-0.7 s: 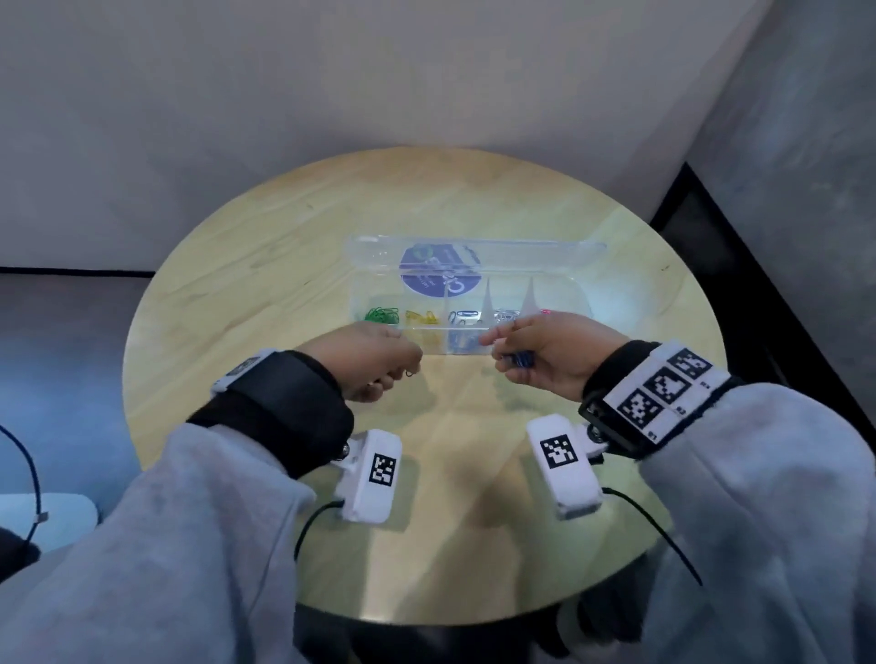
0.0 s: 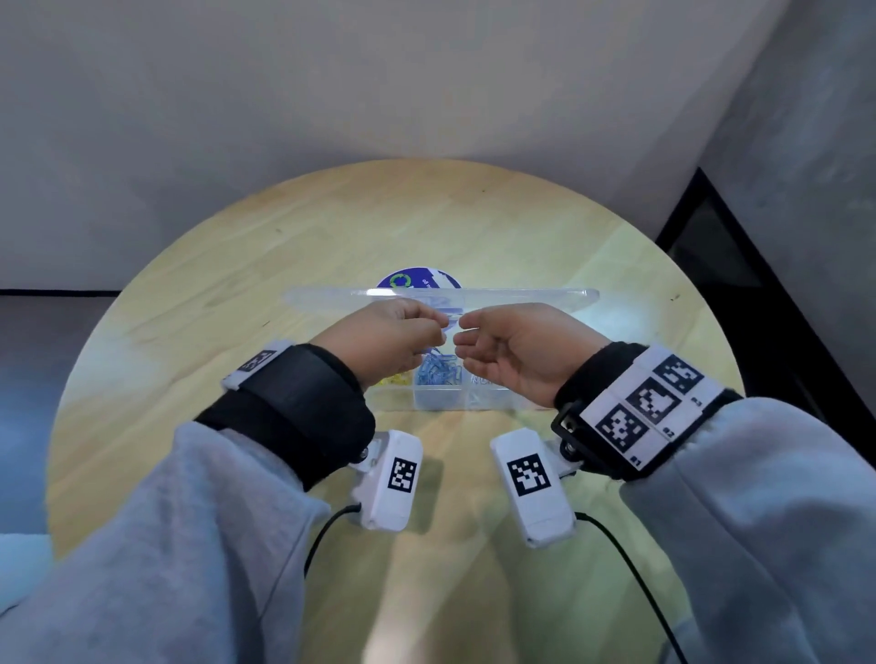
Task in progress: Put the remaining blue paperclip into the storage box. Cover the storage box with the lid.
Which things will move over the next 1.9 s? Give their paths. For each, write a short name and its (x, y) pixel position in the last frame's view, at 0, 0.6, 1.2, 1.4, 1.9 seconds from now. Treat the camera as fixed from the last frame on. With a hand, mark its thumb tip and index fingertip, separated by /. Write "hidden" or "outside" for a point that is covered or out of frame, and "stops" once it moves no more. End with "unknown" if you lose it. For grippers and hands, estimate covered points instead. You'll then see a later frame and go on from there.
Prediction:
clear plastic storage box lid: (445, 303) (442, 307) (440, 344) stops
left hand: (444, 336)/(454, 329) (349, 293)/(339, 245) (341, 387)/(350, 357) (345, 394)/(347, 363) (342, 396)/(342, 372)
right hand: (471, 334)/(455, 332) (515, 322)/(509, 264) (513, 395)/(495, 341) (531, 390)/(503, 345) (533, 392)/(508, 336)

